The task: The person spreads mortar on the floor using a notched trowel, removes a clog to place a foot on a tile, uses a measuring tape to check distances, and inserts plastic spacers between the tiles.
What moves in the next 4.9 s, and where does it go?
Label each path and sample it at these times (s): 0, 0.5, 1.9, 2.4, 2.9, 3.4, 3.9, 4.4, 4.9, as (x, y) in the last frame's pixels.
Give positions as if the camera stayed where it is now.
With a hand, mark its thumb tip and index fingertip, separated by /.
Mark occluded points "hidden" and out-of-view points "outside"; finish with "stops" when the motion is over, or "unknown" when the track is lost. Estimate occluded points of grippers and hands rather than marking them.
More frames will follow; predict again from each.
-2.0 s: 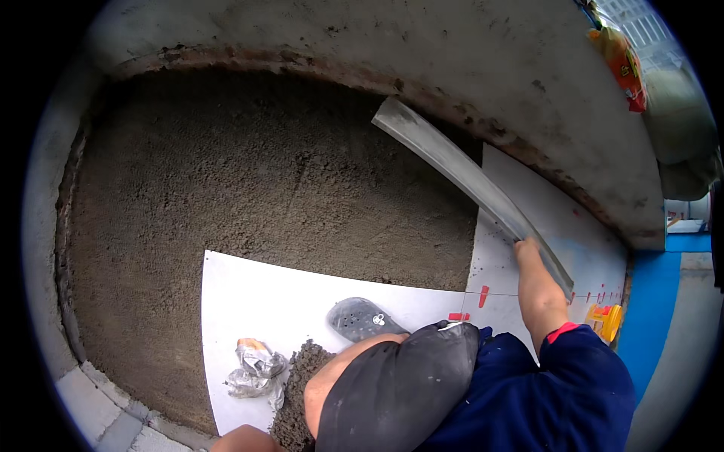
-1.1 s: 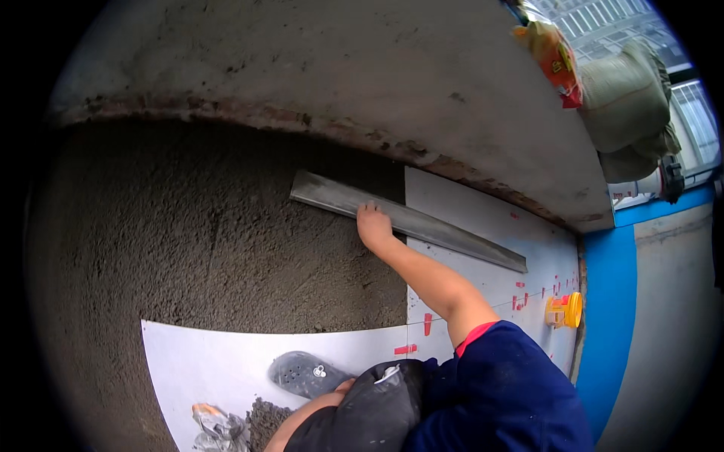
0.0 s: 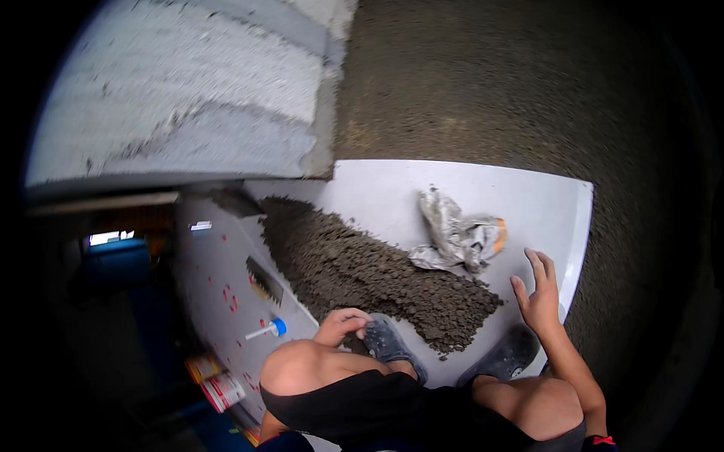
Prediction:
crumpled grey rag: (458, 235) (457, 227) (496, 213) (497, 213) (497, 219) (497, 209) (484, 193) (446, 198) (446, 198)
long thin white measuring strip: hidden (240, 298) (270, 257) (268, 252) (263, 277) (275, 417) (330, 418) stops
notched trowel with wooden handle: (265, 282) (265, 282) (265, 282) (265, 282) (265, 282) (265, 282) (265, 282) (264, 277) (336, 267)
left hand: (363, 323)/(371, 321) (366, 428)/(365, 426) (328, 311)/(319, 313) (319, 298)/(310, 301) (307, 328)/(309, 324) (331, 425)/(342, 426) (297, 333)/(284, 338) (263, 276)/(267, 279) (386, 330)/(376, 289)
right hand: (518, 279)/(529, 251) (459, 233)/(450, 215) (485, 223)/(488, 196) (484, 216)/(482, 193) (483, 211)/(482, 191) (494, 222)/(470, 188) (477, 185)/(452, 154) (370, 287)/(360, 264) (358, 285)/(375, 269)

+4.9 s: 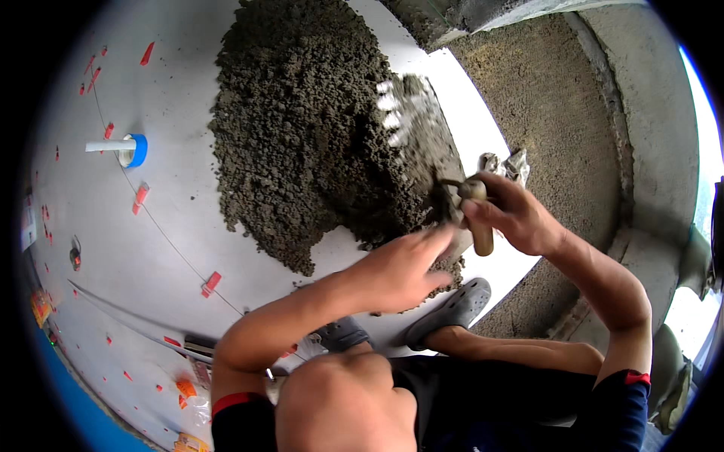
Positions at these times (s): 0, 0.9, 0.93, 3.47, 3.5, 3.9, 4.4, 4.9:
crumpled grey rag: (505, 168) (505, 168) (505, 168) (243, 408) (253, 420) (280, 441) (280, 447) (283, 437)
notched trowel with wooden handle: (430, 153) (452, 254) (449, 253) (427, 288) (441, 297) (427, 317) (345, 291) (410, 285)
left hand: (444, 278)/(460, 222) (286, 232)/(230, 202) (287, 235)/(232, 203) (237, 446)/(225, 432) outside/(231, 440) outside outside outside
right hand: (468, 207)/(468, 198) (463, 251)/(463, 250) (459, 247)/(459, 247) (448, 278)/(441, 268) (452, 288)/(444, 278) (449, 305)/(447, 299) (352, 286)/(349, 277) (422, 269)/(410, 262)

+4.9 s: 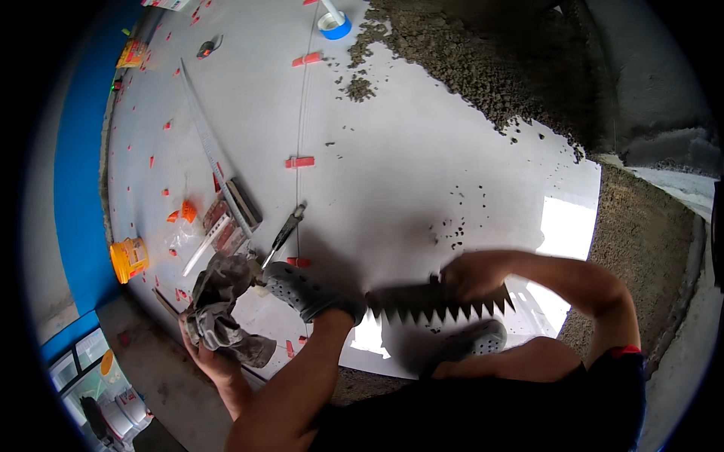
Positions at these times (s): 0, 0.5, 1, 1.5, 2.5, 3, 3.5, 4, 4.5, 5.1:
crumpled grey rag: (225, 311) (230, 316) (235, 325) (237, 309) (242, 313) (252, 303) (254, 309) (259, 294) (262, 292) (317, 278)
notched trowel with wooden handle: (439, 301) (454, 218) (409, 339) (424, 353) (358, 240) (384, 139) (382, 89) (454, 128) (429, 232) (492, 243)
left hand: (206, 330)/(200, 309) (213, 335)/(209, 321) (252, 312)/(254, 297) (274, 289)/(279, 276) (234, 336)/(224, 323) (240, 328)/(234, 314) (233, 327)/(225, 305) (243, 309)/(239, 292) (241, 306)/(236, 298) (269, 272)/(266, 252)
right hand: (458, 298)/(453, 286) (477, 238)/(480, 234) (424, 345)/(427, 343) (447, 341)/(441, 335) (377, 238)/(379, 230) (387, 148)/(387, 150) (388, 91)/(391, 96) (461, 133)/(461, 143) (438, 237)/(437, 229) (499, 264)/(491, 251)

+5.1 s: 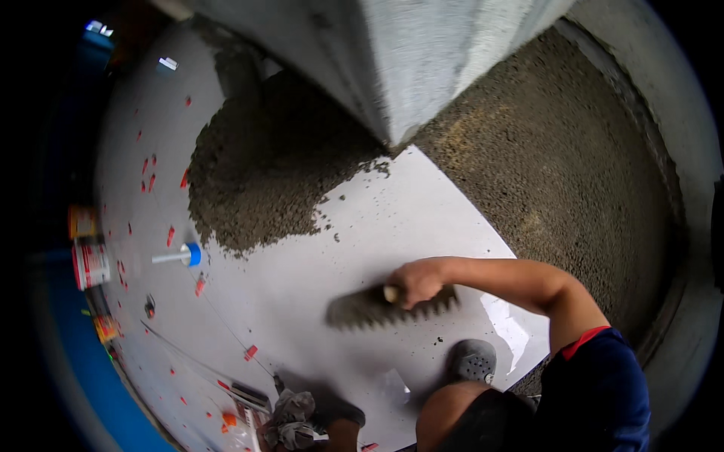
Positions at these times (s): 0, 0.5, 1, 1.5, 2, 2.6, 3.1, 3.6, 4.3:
crumpled grey rag: (294, 419) (336, 377) (299, 284) (320, 286) (320, 286) (320, 286) hidden hidden hidden
notched trowel with wooden handle: (390, 304) (459, 295) (439, 275) (581, 303) (560, 430) (505, 427) (512, 416) outside outside
left hand: (277, 429)/(267, 420) (299, 402)/(299, 372) (292, 312)/(276, 291) (413, 381)/(440, 370) (491, 332)/(519, 304) (429, 338)/(452, 308) (400, 237)/(407, 208) (454, 322)/(453, 303) (524, 363)/(518, 348)
right hand: (407, 314)/(399, 307) (455, 335)/(459, 332) (462, 309)/(460, 297) (574, 327)/(574, 331) (546, 439)/(537, 445) (493, 433)/(487, 436) (500, 417)/(495, 416) outside outside

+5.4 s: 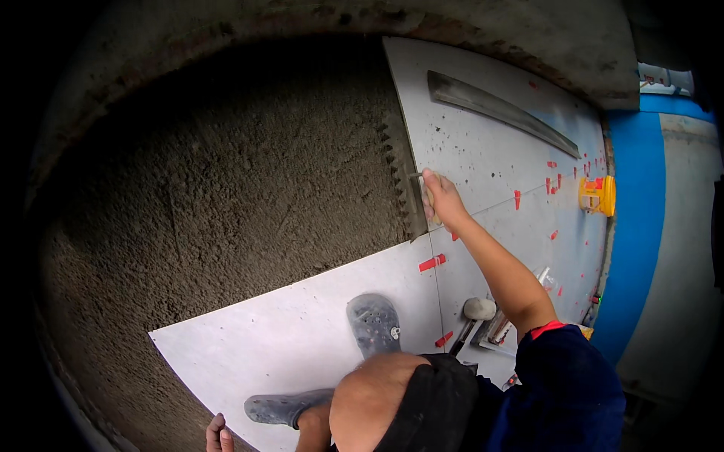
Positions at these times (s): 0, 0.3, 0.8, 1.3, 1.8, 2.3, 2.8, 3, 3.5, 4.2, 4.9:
notched trowel with wooden handle: (405, 179) (406, 179) (326, 168) (339, 207) (384, 228) (381, 228) (358, 234) (329, 261) (279, 286) (177, 308) (188, 307)
left hand: (223, 431)/(221, 420) (230, 433)/(227, 422) (210, 394)/(198, 377) (334, 269)/(319, 255) (386, 261)/(367, 249) (385, 261)/(366, 250) (351, 261)/(345, 251) (336, 282)/(334, 273) (271, 315)/(271, 304) (163, 332)/(160, 331) (168, 330)/(168, 320)
right hand: (427, 171)/(426, 191) (425, 174)/(424, 193) (323, 206)/(328, 203) (348, 341)/(345, 337) (344, 334)/(344, 331) (345, 333)/(345, 329) (347, 332)/(346, 329) (360, 338)/(360, 334) (374, 337)/(375, 333) stops

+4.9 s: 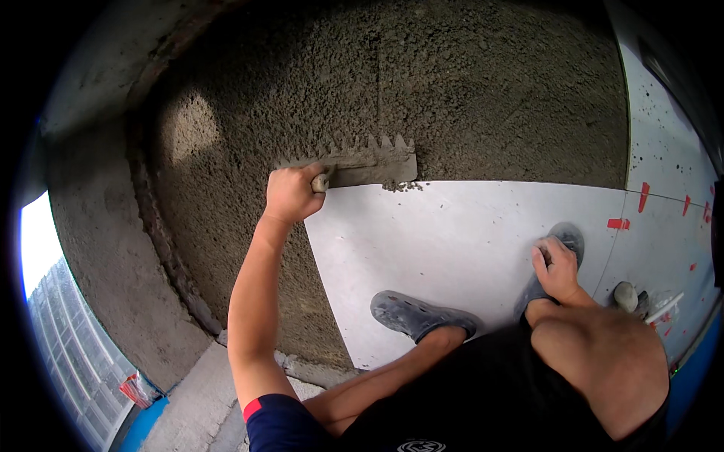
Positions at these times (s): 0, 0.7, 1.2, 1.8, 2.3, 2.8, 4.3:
notched trowel with wooden handle: (348, 166) (348, 165) (355, 166) (393, 163) (510, 141) (413, 103) (279, 312)
left hand: (316, 184)/(320, 175) (313, 184)/(318, 171) (321, 183)/(324, 174) (363, 188)/(362, 181) (476, 174)/(482, 165) (377, 172)/(370, 159) (301, 346)/(298, 347)
right hand: (537, 251)/(539, 249) (537, 252)/(540, 250) (537, 251)/(539, 250) (536, 253)/(537, 251) (526, 258)/(528, 249) (442, 219)/(437, 173) (461, 282)/(434, 256)

